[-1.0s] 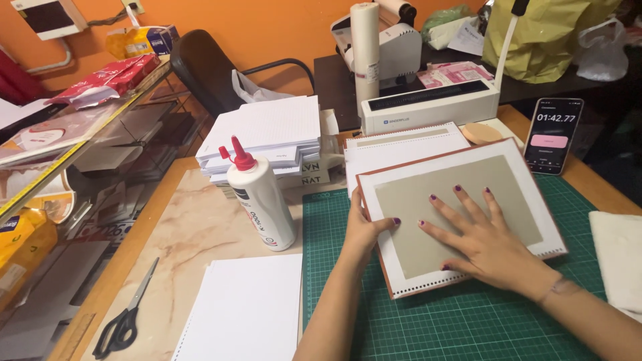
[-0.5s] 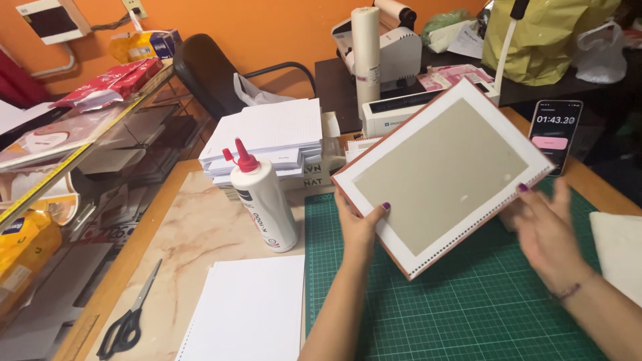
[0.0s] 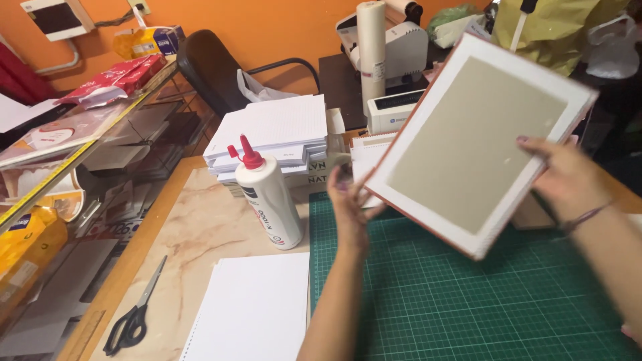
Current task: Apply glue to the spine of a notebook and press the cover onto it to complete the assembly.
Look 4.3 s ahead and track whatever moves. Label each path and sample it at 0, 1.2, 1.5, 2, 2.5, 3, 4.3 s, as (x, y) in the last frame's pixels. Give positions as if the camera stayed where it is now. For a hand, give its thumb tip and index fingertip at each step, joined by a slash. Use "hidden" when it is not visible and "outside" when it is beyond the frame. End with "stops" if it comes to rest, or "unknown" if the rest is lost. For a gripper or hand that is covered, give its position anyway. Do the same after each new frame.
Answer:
brown-edged notebook cover with grey panel and white border: (478, 144) (453, 297) stops
white cloth with pink trim: (636, 225) (636, 225) (636, 225) outside outside (607, 240) (596, 256)
left hand: (339, 180)/(339, 167) (391, 211)/(384, 224) (418, 215)/(419, 247) (487, 246)/(494, 254) outside/(628, 231) (567, 250)/(580, 247) (370, 194)/(370, 204)
right hand: (519, 142)/(533, 123) (442, 259)/(417, 220) (566, 251)/(550, 210) (605, 237)/(606, 190) (605, 231)/(605, 192) (593, 259)/(571, 241) (505, 165)/(515, 157)

